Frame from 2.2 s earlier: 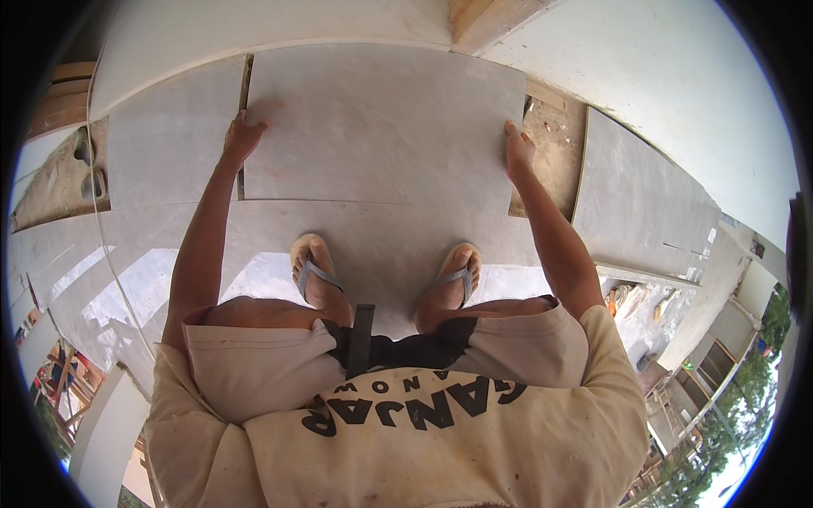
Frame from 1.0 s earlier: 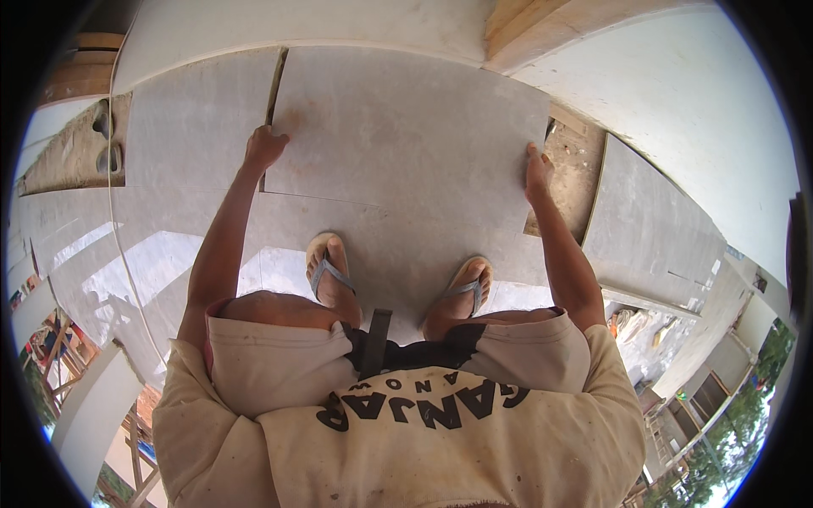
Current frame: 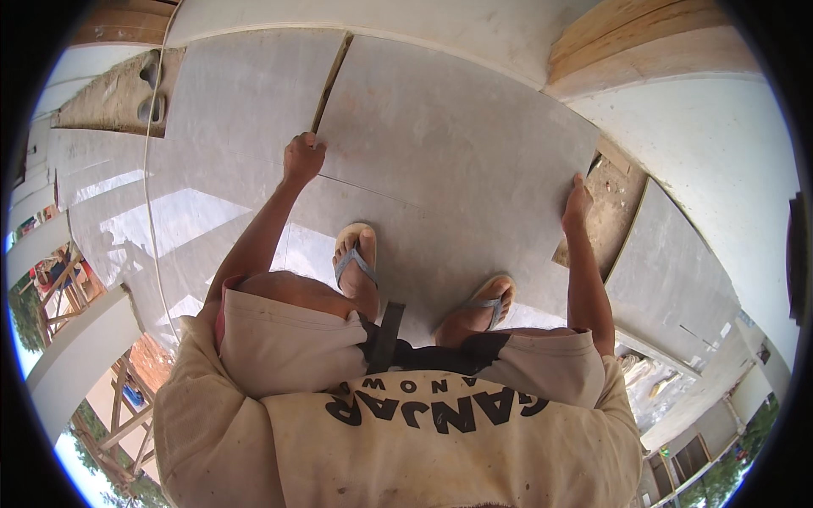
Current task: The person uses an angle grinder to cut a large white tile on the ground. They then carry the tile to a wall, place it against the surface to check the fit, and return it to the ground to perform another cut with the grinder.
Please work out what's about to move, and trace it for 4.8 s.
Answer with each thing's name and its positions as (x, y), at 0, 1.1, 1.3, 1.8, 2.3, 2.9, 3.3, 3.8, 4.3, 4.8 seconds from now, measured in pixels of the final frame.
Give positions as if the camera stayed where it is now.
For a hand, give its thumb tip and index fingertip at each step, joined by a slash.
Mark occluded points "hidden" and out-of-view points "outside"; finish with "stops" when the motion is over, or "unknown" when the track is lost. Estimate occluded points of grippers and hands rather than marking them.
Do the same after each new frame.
left hand: (327, 144)/(316, 141) (345, 140)/(320, 126) (346, 135)/(321, 125) (334, 133)/(316, 127) (325, 136)/(315, 127) (327, 133)/(315, 127) (324, 132)/(309, 124) (325, 137)/(309, 122) (324, 178)/(305, 138) (331, 172)/(318, 140)

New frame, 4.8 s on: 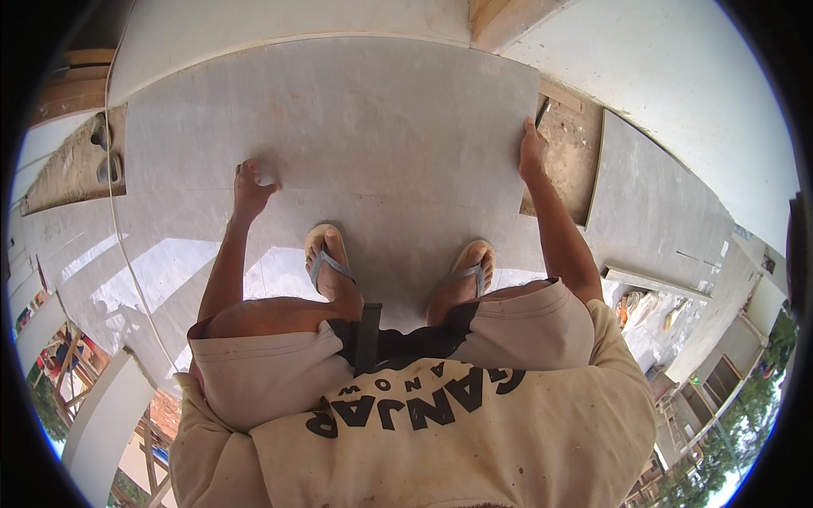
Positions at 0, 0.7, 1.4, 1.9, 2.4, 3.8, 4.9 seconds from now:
left hand: (282, 186)/(264, 159) (294, 174)/(267, 136) (292, 185)/(265, 139) (282, 184)/(255, 152) (275, 187)/(258, 162) stops

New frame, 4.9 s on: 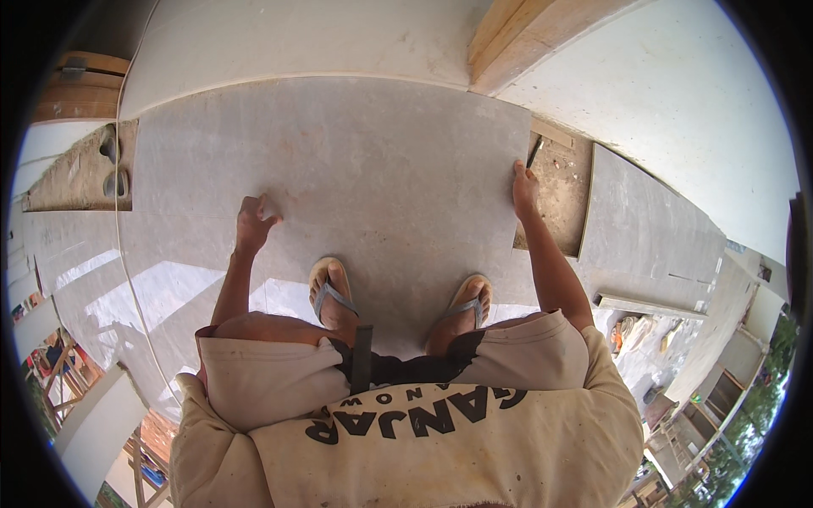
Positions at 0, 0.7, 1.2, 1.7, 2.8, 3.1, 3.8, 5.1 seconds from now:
large grey-white tile: (394, 156) (387, 151) (378, 149) (383, 151) (393, 158) stops
left hand: (277, 221)/(265, 194) (270, 217)/(262, 194) (261, 212)/(249, 198) (263, 209)/(249, 198) (271, 196)/(262, 184) (273, 194)/(263, 183) (273, 191)/(262, 180) (292, 192)/(263, 188)

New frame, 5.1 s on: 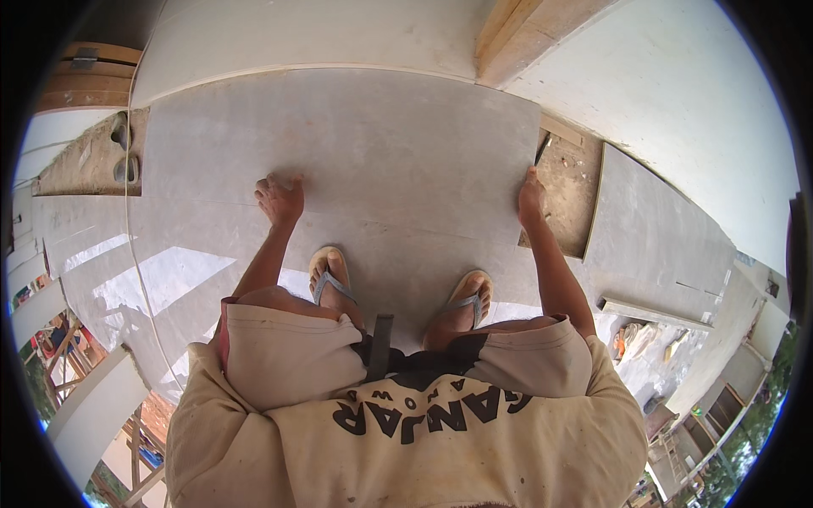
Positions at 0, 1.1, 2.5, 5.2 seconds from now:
large grey-white tile: (406, 150) (407, 158) hidden outside
left hand: (300, 179)/(271, 175) (281, 147)/(271, 163) outside unknown

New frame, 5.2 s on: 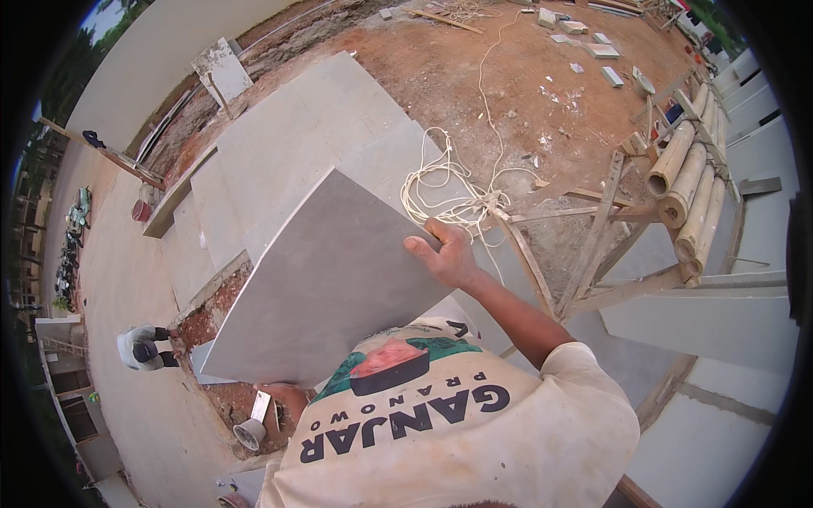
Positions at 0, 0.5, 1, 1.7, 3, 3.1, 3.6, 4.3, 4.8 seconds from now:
large grey-white tile: (324, 290) (331, 168) (378, 77) (426, 32) outside outside outside outside (567, 3)
right hand: (403, 243)/(434, 246) (406, 125)/(431, 143) (441, 45)/(454, 61) (487, 15)/(489, 25) outside outside outside outside (575, 4)/(573, 7)

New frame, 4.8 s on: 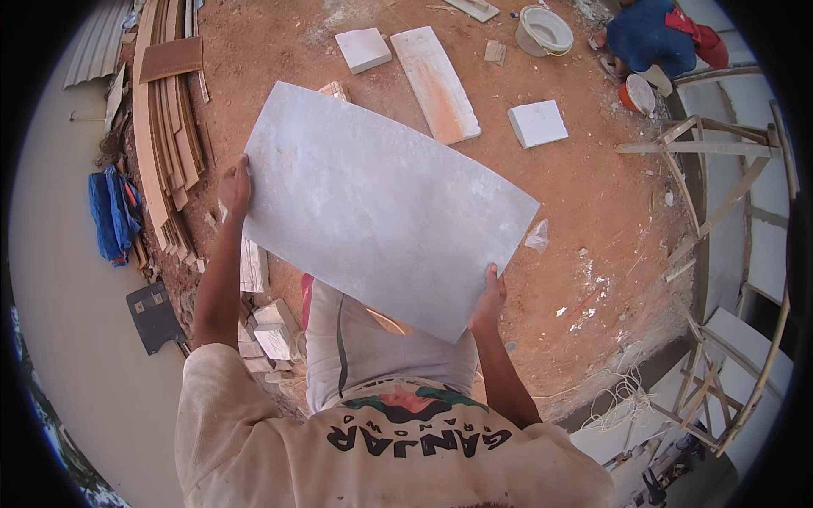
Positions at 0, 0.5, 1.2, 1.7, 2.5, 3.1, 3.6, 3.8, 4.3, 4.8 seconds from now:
large grey-white tile: (379, 206) (379, 169) (370, 161) (365, 163) stops
teal corded angle grinder: (287, 130) (287, 130) (287, 130) (295, 128) (263, 137) (161, 160) (232, 172) (328, 148) (428, 161) (451, 166)
left hand: (244, 157)/(240, 171) (311, 113)/(305, 117) (318, 111)/(312, 115) (293, 133)/(282, 144) (272, 143)/(272, 149) (152, 152)/(151, 155) (237, 142)/(240, 132) (326, 155)/(329, 145) (391, 186)/(404, 196) (433, 210)/(430, 207)
right hand: (494, 265)/(487, 259) (434, 218)/(433, 221) (418, 212)/(419, 216) (417, 215)/(416, 217) (459, 214)/(457, 216) (466, 157)/(471, 161) (349, 134)/(343, 121) (344, 144)/(337, 132) (415, 171)/(413, 161) (438, 169)/(440, 165)

